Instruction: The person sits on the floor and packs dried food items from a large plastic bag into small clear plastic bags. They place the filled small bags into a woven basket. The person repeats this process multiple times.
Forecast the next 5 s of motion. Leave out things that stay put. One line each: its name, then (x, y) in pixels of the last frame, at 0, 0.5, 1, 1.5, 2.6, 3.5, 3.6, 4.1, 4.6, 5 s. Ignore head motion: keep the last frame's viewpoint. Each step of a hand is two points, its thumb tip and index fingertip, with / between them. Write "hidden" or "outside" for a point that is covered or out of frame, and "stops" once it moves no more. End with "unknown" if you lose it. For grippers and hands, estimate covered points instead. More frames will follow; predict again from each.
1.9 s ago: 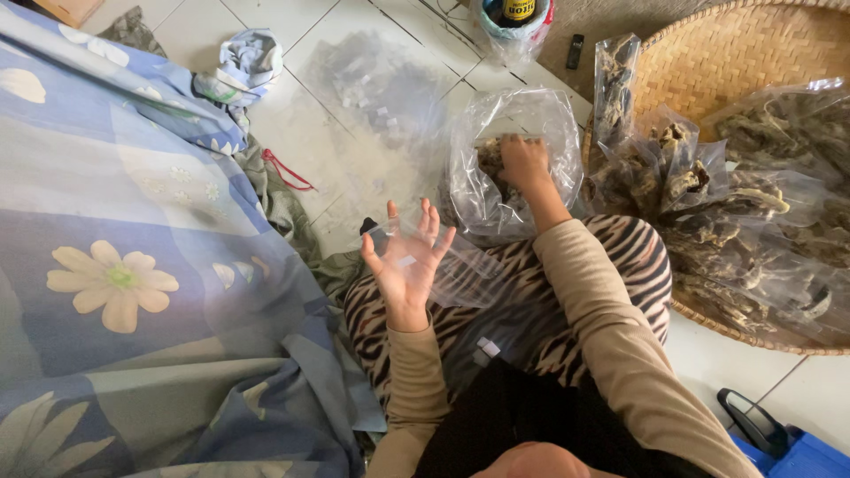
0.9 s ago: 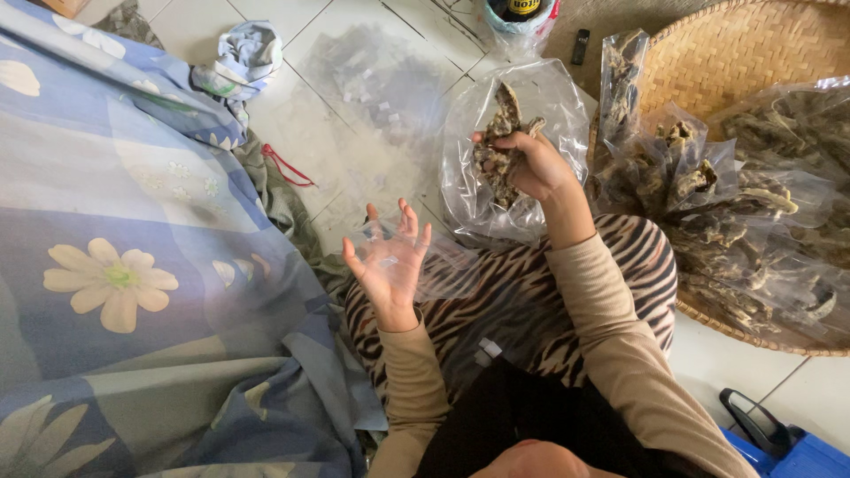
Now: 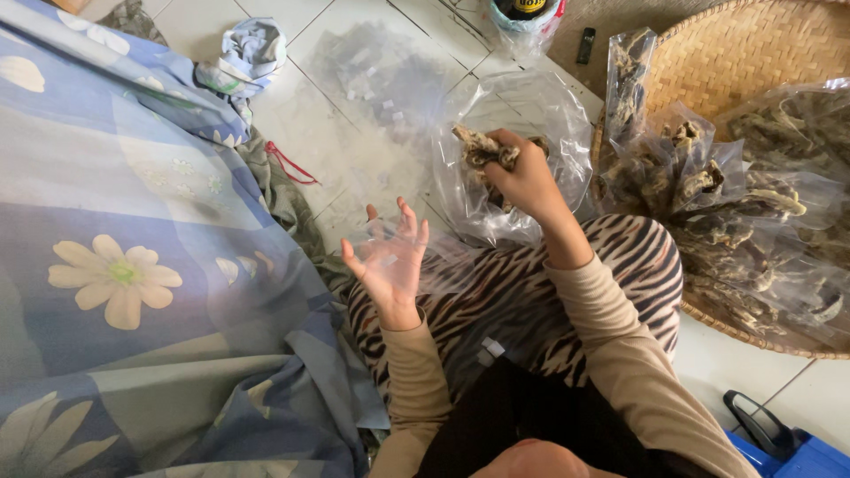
small clear plastic bag: (416, 263) (429, 252) (412, 247) (410, 242) (444, 236) (442, 239) (445, 239) (426, 237) (431, 250) (410, 255)
long dried food piece: (485, 147) (641, 257) (459, 234) (472, 251) (511, 224) (517, 228) (525, 230) (459, 215) (442, 247) (424, 269)
left hand: (342, 243)/(369, 206) (362, 249)/(378, 206) (356, 255)/(379, 218) (346, 254)/(365, 220) (390, 246)/(402, 222) (396, 244)/(416, 218) (399, 247)/(415, 227) (373, 248)/(394, 214) (380, 229)/(366, 204) (355, 237)/(346, 236)
right hand: (488, 165)/(481, 145) (582, 291)/(594, 248) (435, 266)/(431, 207) (482, 237)/(459, 220) (502, 149)/(495, 145) (525, 183)/(536, 195) (523, 182)/(534, 196) (502, 244)/(491, 205) (510, 267)/(489, 250) (490, 266)/(475, 254)

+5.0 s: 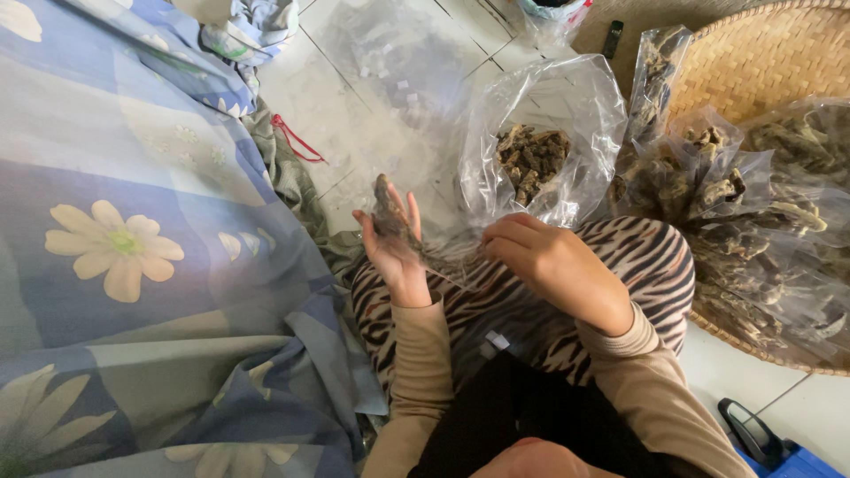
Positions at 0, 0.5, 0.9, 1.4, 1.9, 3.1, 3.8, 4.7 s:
small clear plastic bag: (418, 242) (411, 231) (411, 231) (416, 222) (420, 223) (406, 212) (419, 217) (414, 210)
long dried food piece: (438, 259) (448, 210) (464, 230) (424, 218) (423, 219) (399, 212) hidden hidden
dried food strip: hidden hidden hidden hidden hidden (554, 158) (430, 207) (429, 197)
left hand: (363, 219)/(354, 217) (350, 222)/(348, 205) (354, 217)/(354, 201) (371, 214)/(362, 201) (375, 211)/(376, 192) (373, 221)/(367, 198) (380, 222)/(367, 196) (371, 222)/(359, 199)
right hand: (507, 260)/(493, 248) (505, 228)/(498, 221) (528, 238)/(517, 234) (463, 238)/(450, 224) (486, 214)/(472, 196) (575, 157)/(593, 135) (466, 219)/(473, 198) (474, 216)/(458, 188)

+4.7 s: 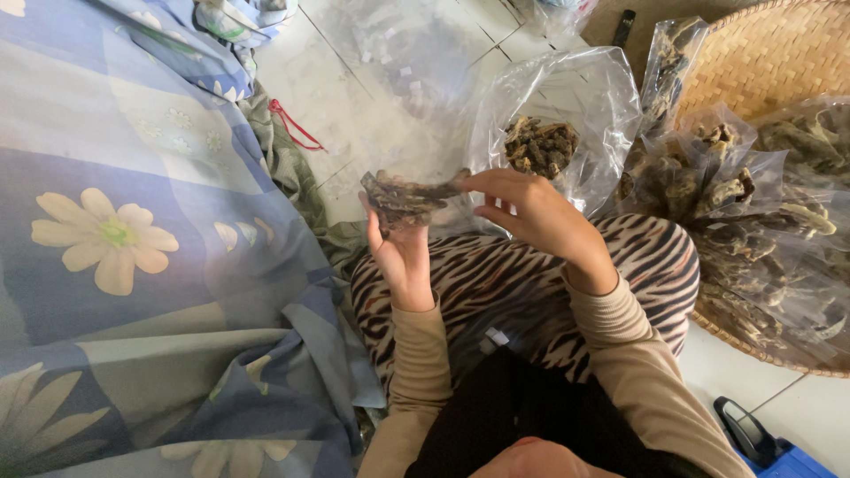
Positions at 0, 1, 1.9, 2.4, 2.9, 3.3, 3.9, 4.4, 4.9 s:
small clear plastic bag: (414, 202) (404, 197) (421, 200) (420, 203) (427, 204) (435, 207) (435, 205) (443, 204) (433, 204)
dried food strip: (432, 190) (414, 180) (441, 195) hidden hidden hidden hidden hidden hidden
curved dried food pieces: hidden hidden (533, 211) (462, 177) (465, 189) (469, 204) (474, 195) (469, 182) (451, 194)
left hand: (369, 214)/(357, 190) (372, 212)/(381, 184) (389, 213)/(396, 191) (381, 212)/(384, 190) (393, 211)/(401, 188) (397, 211)/(406, 190) (400, 210)/(409, 191) (399, 204)/(412, 184) (391, 206)/(403, 183)
right hand: (477, 211)/(462, 181) (518, 167)/(507, 162) (581, 212)/(592, 185) (476, 188)/(489, 170) (490, 204)/(491, 175) (506, 174)/(522, 157) (498, 200)/(493, 175) (497, 183)/(514, 181) (488, 207)/(475, 196)

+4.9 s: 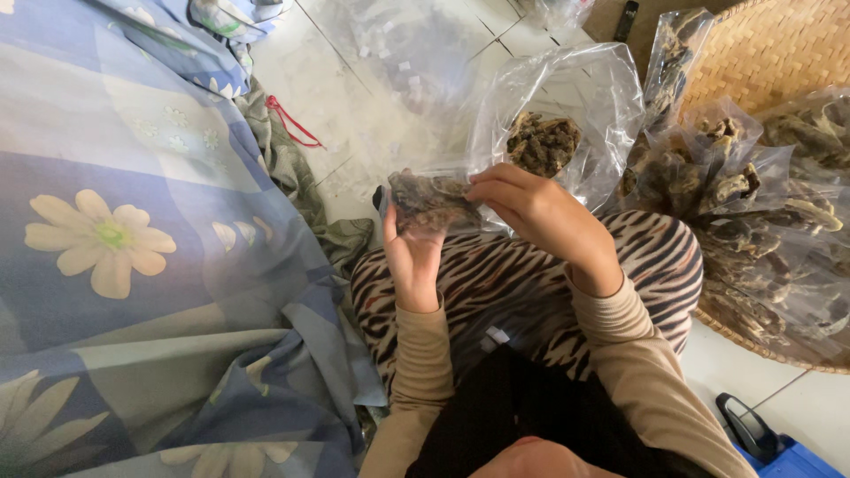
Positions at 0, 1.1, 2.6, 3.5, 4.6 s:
curved dried food pieces: (449, 193) (444, 189) (436, 179) hidden hidden
right hand: (486, 205)/(473, 194) (486, 199)/(463, 176) (486, 196)/(466, 177) (522, 194)/(516, 191) (659, 194)/(657, 193)

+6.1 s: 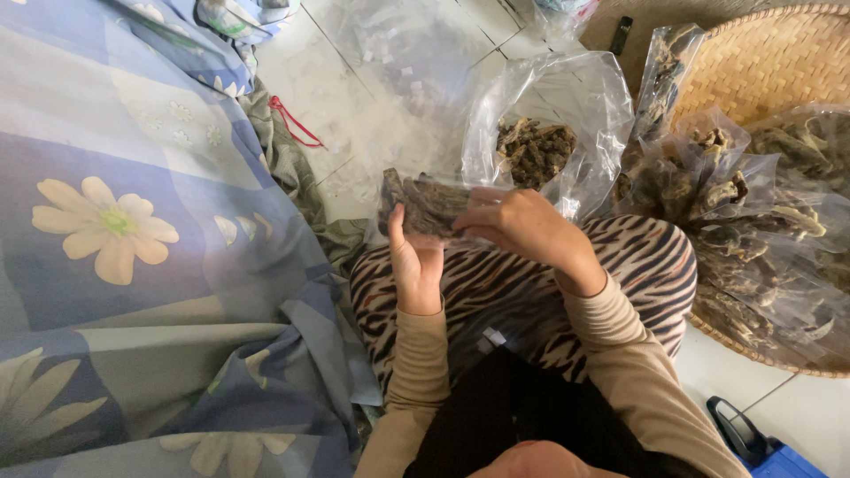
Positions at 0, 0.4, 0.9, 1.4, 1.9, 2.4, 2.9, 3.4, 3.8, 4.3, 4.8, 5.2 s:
small clear plastic bag: (432, 208) (432, 209) (411, 197) (425, 199) (430, 202) (435, 203) (429, 198) (435, 200) (436, 201) (435, 200) (437, 204) (458, 201)
thin dried food strip: hidden hidden hidden (506, 202) (451, 199) hidden hidden hidden hidden hidden hidden hidden
dark dried food strip: hidden hidden hidden hidden hidden hidden hidden hidden (514, 188) (538, 197) (450, 205) hidden
left hand: (397, 207)/(407, 188) (386, 209)/(393, 190) (369, 214)/(375, 194) (387, 211)/(392, 193) (399, 211)/(408, 192) (398, 211)/(404, 194) (388, 208)/(395, 193) (396, 208)/(408, 186) (397, 208)/(406, 188) (398, 209)/(408, 188) (404, 210)/(418, 191) (411, 206)/(425, 182)
right hand: (466, 237)/(460, 221) (493, 204)/(493, 202) (496, 183)/(494, 169) (532, 210)/(528, 198) (475, 200)/(470, 188) (499, 191)/(485, 180) (510, 168)/(500, 158) (510, 164)/(511, 169) (524, 179)/(519, 178) (577, 194)/(577, 182) (476, 223)/(467, 206) (518, 199)/(538, 174)

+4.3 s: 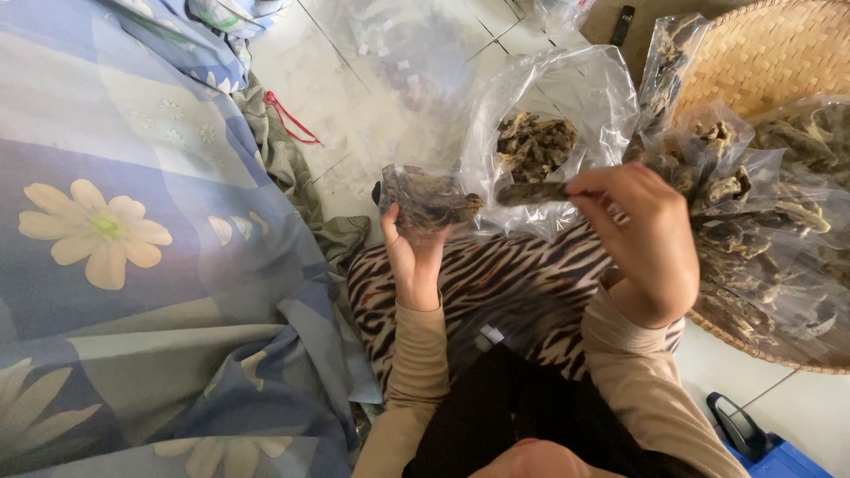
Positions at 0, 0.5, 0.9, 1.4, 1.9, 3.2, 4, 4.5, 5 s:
small clear plastic bag: (430, 198) (431, 202) (451, 197) (537, 196) (809, 109) (682, 102) (772, 150) stops
small clear plastic bag: hidden hidden hidden hidden hidden hidden (600, 270) (618, 306) (570, 306)
dark dried food strip: (534, 194) (445, 202) hidden hidden hidden hidden hidden hidden hidden
left hand: (394, 206)/(404, 184) (400, 208)/(414, 188) (406, 203)/(421, 178) (498, 230)/(520, 206) (494, 252)/(495, 238) (486, 251)/(494, 240) (524, 300)/(527, 293) (583, 292)/(588, 282) (553, 266)/(542, 271)
right hand: (574, 190)/(574, 178) (471, 221)/(463, 204) (514, 196)/(534, 170) (617, 157)/(592, 176) outside/(825, 123) (653, 73)/(659, 84) (692, 199)/(674, 165) (711, 292)/(704, 239) (642, 280)/(624, 240)

